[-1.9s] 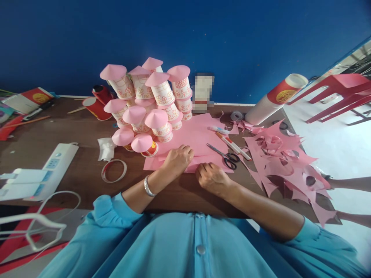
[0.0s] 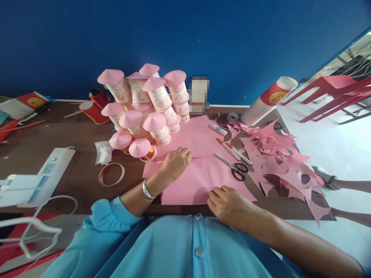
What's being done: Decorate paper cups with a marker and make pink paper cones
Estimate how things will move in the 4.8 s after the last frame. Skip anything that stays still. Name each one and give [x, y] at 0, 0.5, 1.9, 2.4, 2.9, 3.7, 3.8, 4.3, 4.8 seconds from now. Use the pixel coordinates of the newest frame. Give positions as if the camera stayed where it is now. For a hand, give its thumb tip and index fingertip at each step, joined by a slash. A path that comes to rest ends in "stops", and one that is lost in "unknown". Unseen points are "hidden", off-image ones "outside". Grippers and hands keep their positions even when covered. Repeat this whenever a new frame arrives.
pink paper sheet: [203, 179] [210, 184] hidden [209, 164] [197, 171] [200, 176] stops
left hand: [181, 157]/[185, 160] [180, 157]/[185, 159] [184, 160]/[186, 160] [169, 183]/[174, 184] unknown
right hand: [212, 199]/[214, 206] [231, 202]/[232, 213] unknown

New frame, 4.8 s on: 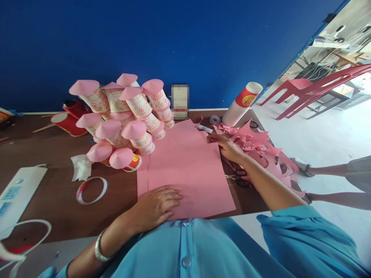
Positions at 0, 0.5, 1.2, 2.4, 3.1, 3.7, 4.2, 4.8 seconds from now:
pink paper sheet: [188, 179] [187, 172] [190, 178] [192, 168] [197, 160] [197, 174] [194, 176] [198, 173]
white marker pen: [216, 159] [216, 159] [216, 159] [221, 137] [231, 128] [222, 134] [219, 133] [224, 130]
left hand: [174, 212]/[183, 204] [179, 208]/[186, 202] [162, 178]/[167, 173] [171, 166]/[154, 143] [171, 157]/[168, 160] [170, 168]/[167, 167] [167, 165]/[163, 168] [170, 170]/[166, 158]
right hand: [218, 146]/[207, 146] [205, 139]/[201, 139] [193, 159]/[192, 154] [211, 140]/[210, 143] [222, 129]/[221, 131] [218, 133]/[216, 133] [218, 133]/[216, 133] [221, 138]/[220, 135]

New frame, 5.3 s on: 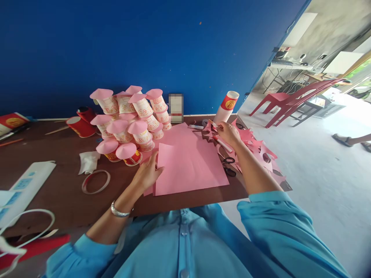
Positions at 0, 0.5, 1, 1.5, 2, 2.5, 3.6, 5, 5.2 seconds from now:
white marker pen: [217, 127] [197, 131] [185, 146] [188, 132] [192, 130] [194, 140] [194, 142] [192, 144] [192, 145]
orange marker cap: hidden [187, 130] [175, 151] [173, 155] [175, 152] stops
thin tape roll: [96, 182] [96, 182] [96, 182] [96, 182] [96, 182] [98, 182] [157, 177] [167, 176] [167, 176]
left hand: [163, 167]/[159, 152] [162, 160]/[162, 152] [173, 153]/[173, 154] [170, 156]/[172, 153] [169, 157]/[174, 155] [114, 175]/[104, 164] [150, 187]/[156, 187] [158, 185]/[163, 164] [153, 179]/[158, 168]
right hand: [213, 128]/[214, 128] [196, 134]/[196, 132] [185, 143]/[187, 145] [195, 133]/[193, 134] [194, 130]/[193, 130] [197, 139]/[199, 141] [196, 140]/[198, 141] [194, 143]/[196, 143] [194, 143]/[196, 143]

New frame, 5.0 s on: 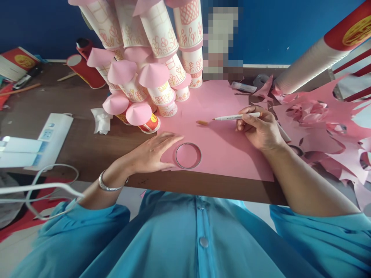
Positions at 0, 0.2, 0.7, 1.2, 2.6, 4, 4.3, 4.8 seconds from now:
white marker pen: [235, 117] [236, 117] [240, 118] [237, 119] [182, 126] [201, 117] [206, 115] [204, 118]
left hand: [176, 163]/[184, 138] [170, 156]/[178, 144] [207, 181]/[211, 160] [207, 178]/[209, 159] [203, 175]/[211, 161] [178, 163]/[178, 154] [179, 163]/[180, 165] [182, 165]/[184, 168]
right hand: [242, 116]/[241, 115] [242, 116]/[241, 115] [244, 116]/[246, 115] [240, 113]/[244, 116] [177, 117]/[187, 123] [204, 105]/[206, 112] [210, 103]/[211, 110] [207, 107]/[208, 113]

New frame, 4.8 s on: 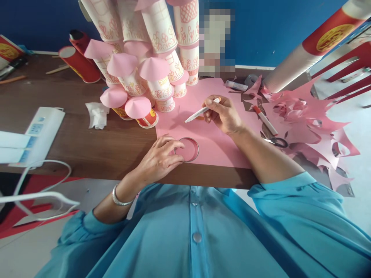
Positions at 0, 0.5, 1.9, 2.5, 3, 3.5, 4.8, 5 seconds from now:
white marker pen: [201, 111] [200, 112] [200, 112] [199, 112] [181, 122] [170, 128] [215, 157] [209, 166]
left hand: [181, 158]/[183, 161] [179, 158]/[183, 157] [175, 159]/[175, 135] [200, 181]/[202, 150] [201, 187]/[201, 150] [201, 183]/[201, 150] [198, 177]/[202, 150] [198, 177]/[202, 150]
right hand: [205, 100]/[205, 107] [204, 101]/[204, 109] [203, 102]/[204, 109] [202, 102]/[203, 108] [174, 112]/[184, 120] [157, 124]/[173, 127] [213, 158]/[211, 161] [206, 169]/[205, 169]

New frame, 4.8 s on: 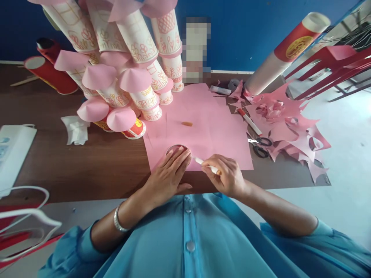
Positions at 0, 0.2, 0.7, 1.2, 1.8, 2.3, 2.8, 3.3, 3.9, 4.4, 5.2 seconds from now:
white marker pen: [206, 164] [201, 174] [195, 184] [208, 169] [195, 168] [194, 170] [180, 191] [182, 186] [207, 180] [198, 145] [183, 144]
left hand: [191, 185]/[193, 157] [192, 185]/[193, 157] [191, 183]/[191, 157] [191, 183]/[192, 156] [178, 172]/[191, 155] [174, 164]/[186, 150] [174, 166]/[184, 151] [173, 165]/[185, 152] [175, 165]/[184, 152] [175, 165]/[183, 152] [174, 161]/[179, 149]
right hand: [204, 166]/[202, 168] [198, 178]/[197, 177] [189, 186]/[189, 189] [212, 182]/[201, 179] [198, 177]/[188, 174] [198, 178]/[187, 174] [184, 198]/[174, 198] [185, 191]/[179, 191] [211, 184]/[203, 183] [188, 167]/[189, 146] [180, 162]/[175, 148]

